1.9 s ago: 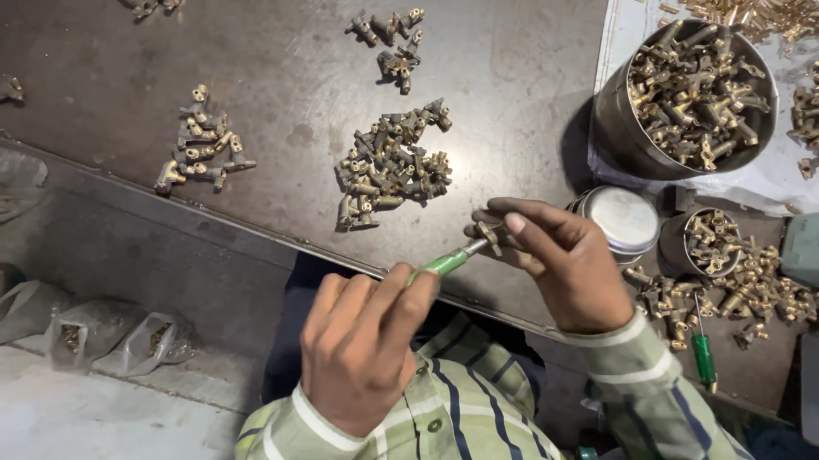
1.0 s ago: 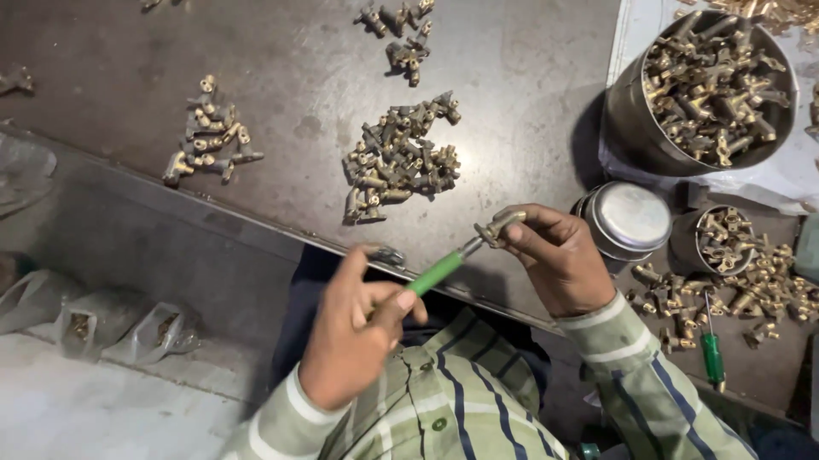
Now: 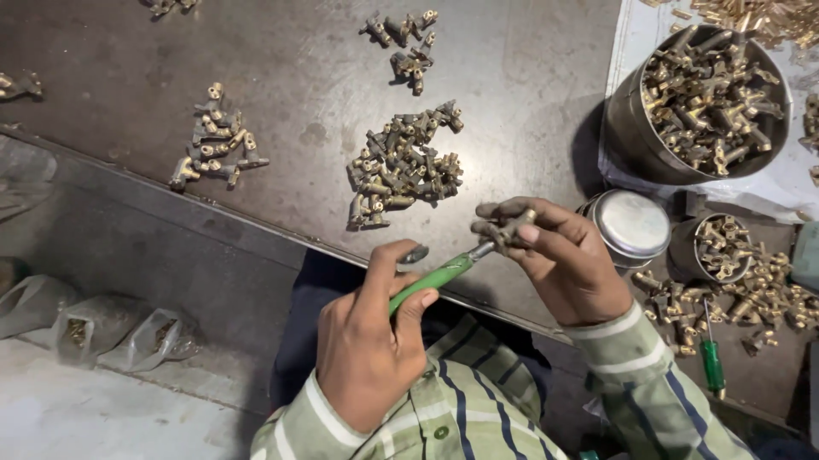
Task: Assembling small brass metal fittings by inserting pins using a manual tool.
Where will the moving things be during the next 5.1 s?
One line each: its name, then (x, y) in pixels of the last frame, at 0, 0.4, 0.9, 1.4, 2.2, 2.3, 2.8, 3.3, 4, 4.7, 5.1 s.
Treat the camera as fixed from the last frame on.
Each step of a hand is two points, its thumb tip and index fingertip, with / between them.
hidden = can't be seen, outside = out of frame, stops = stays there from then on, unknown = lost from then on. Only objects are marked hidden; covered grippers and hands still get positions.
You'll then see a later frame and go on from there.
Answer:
green-handled hand tool: (436, 277) (426, 275) (401, 260) (384, 264) (434, 269) (423, 282) (351, 309) (444, 285) (555, 345) (505, 291) (393, 272)
brass valve fitting: (449, 116) (449, 116) (449, 116) (455, 112) (488, 226) (467, 240) (384, 266) hidden hidden hidden (496, 223)
tapered brass pin: hidden hidden hidden hidden hidden hidden hidden (480, 226) (483, 258) (473, 183) (470, 213)
left hand: (425, 288)/(411, 248) (399, 297)/(398, 259) (398, 270)/(364, 224) (376, 276)/(347, 237) (417, 283)/(401, 238) (402, 287)/(388, 255) (344, 326)/(322, 291) (432, 302)/(404, 249) (418, 305)/(464, 237) (462, 310)/(432, 229) (377, 281)/(353, 243)
right hand: (536, 221)/(515, 211) (519, 241)/(505, 231) (748, 135)/(745, 119) (448, 117)/(459, 107) (503, 233)/(492, 216) (488, 243)/(477, 228) (461, 232)/(448, 218) (477, 266)/(455, 262) (528, 293)/(496, 267) (499, 237)/(477, 223) (517, 213)/(488, 201)

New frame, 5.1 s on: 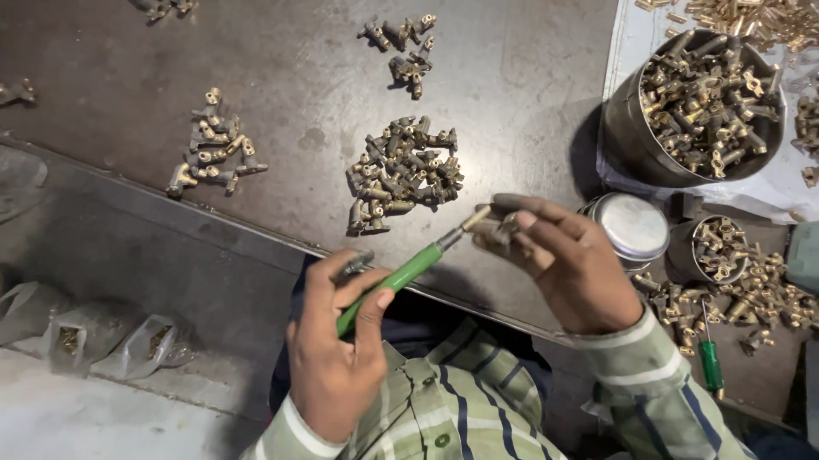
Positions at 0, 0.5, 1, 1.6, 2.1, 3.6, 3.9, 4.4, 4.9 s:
green-handled hand tool: (399, 277) (434, 263) (423, 278) (422, 283) (450, 283) (437, 291) (425, 288) (593, 203) (387, 251)
brass valve fitting: (443, 141) (443, 141) (443, 141) (443, 141) (443, 141) (443, 141) (443, 141) (443, 141) (460, 134)
tapered brass pin: (476, 218) (494, 224) hidden hidden hidden hidden hidden hidden hidden
left hand: (383, 287)/(358, 249) (405, 291)/(416, 268) (399, 289)/(384, 247) (405, 295)/(394, 263) (430, 299)/(422, 270) (425, 296)/(412, 249) (411, 293)/(392, 246) (555, 238)/(538, 168) (381, 279)/(354, 233)
right hand: (522, 218)/(492, 205) (540, 205)/(520, 203) (518, 225)/(493, 200) (515, 233)/(502, 224) (529, 225)/(513, 218) (536, 239)/(517, 220) (526, 236)/(502, 221) (531, 226)/(524, 216) (453, 133)/(456, 118)

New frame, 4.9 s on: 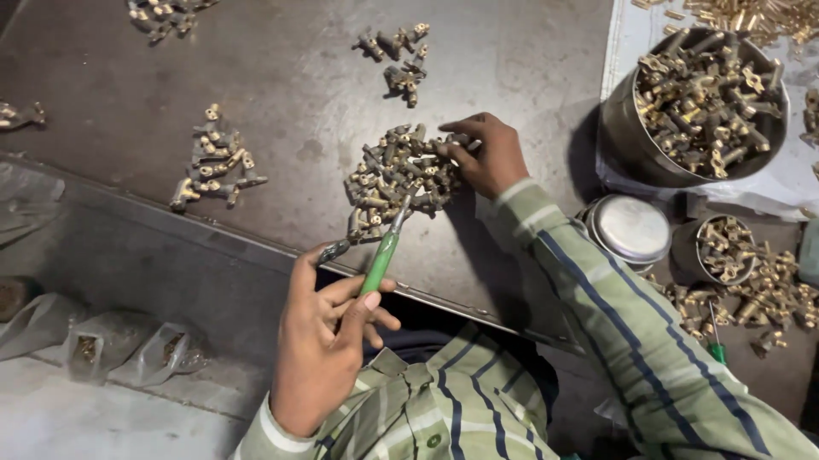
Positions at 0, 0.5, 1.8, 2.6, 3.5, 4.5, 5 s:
green-handled hand tool: (379, 264) (426, 269) (418, 298) (553, 370) (433, 271) (416, 300) (422, 297)
brass valve fitting: (453, 143) (496, 212) (501, 253) hidden (492, 262) (480, 260) (480, 268)
tapered brass pin: hidden hidden (447, 243) (472, 277) (474, 189) hidden hidden
left hand: (373, 292)/(346, 247) (414, 281)/(388, 240) (398, 316)/(387, 279) (392, 315)/(449, 259) (426, 309)/(398, 259) (382, 312)/(369, 273) (386, 318)/(393, 283)
right hand: (446, 142)/(449, 127) (507, 194)/(508, 201) (512, 223)/(488, 214) (507, 310)/(483, 290) (465, 243)/(453, 233) (505, 248)/(491, 229) (494, 245)/(481, 250)

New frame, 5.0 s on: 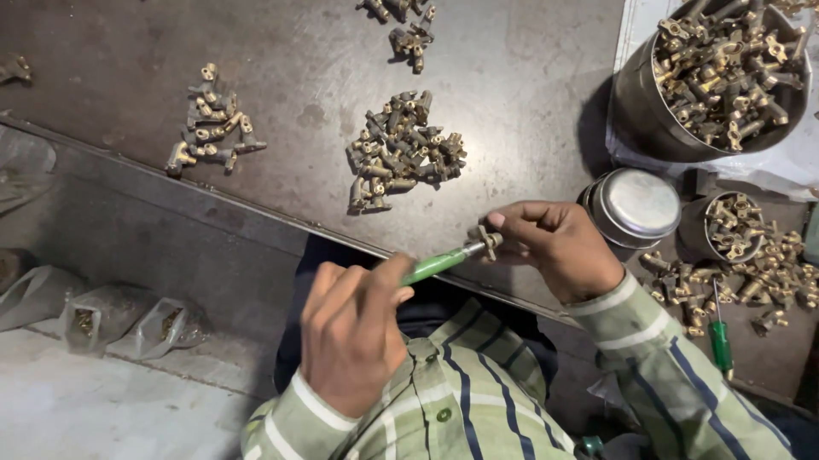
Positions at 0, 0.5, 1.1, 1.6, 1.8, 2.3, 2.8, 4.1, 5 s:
green-handled hand tool: (430, 267) (428, 259) (416, 255) (419, 254) (433, 271) (439, 271) (447, 278) (374, 247) (417, 257)
brass valve fitting: (490, 239) (494, 232) (489, 222) (488, 218) (502, 219) (498, 216) (511, 213) hidden hidden
brass valve fitting: hidden hidden hidden hidden hidden hidden hidden (454, 141) (471, 214)
left hand: (392, 288)/(400, 251) (388, 274)/(383, 240) (383, 272)/(375, 247) (384, 287)/(389, 262) (394, 287)/(379, 250) (417, 284)/(407, 247) (427, 279)/(427, 241) (364, 258)/(344, 220) (411, 273)/(404, 219)
right hand: (503, 220)/(489, 225) (510, 212)/(502, 237) (513, 207)/(498, 203) (515, 207)/(497, 203) (517, 223)/(503, 202) (521, 208)/(504, 199) (535, 211)/(522, 191) (456, 140)/(458, 127) (487, 214)/(483, 204)

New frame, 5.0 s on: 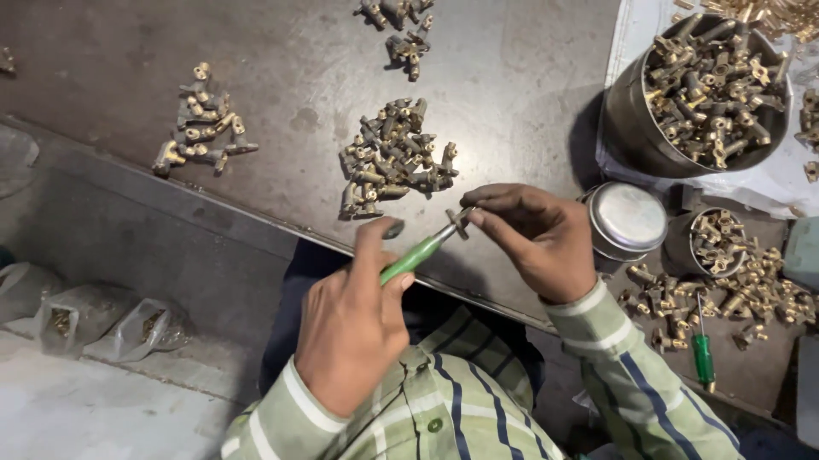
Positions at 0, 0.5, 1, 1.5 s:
green-handled hand tool: (407, 262) (355, 297) (441, 311) (543, 342)
brass valve fitting: (462, 220) (404, 248) hidden hidden
tapered brass pin: hidden hidden (480, 213) (471, 244)
left hand: (401, 277)/(396, 223) (351, 308)/(331, 274) (439, 286)/(432, 242) (436, 308)/(452, 216)
right hand: (478, 220)/(474, 210) (439, 228)/(430, 214) (477, 263)/(453, 258) (507, 282)/(481, 258)

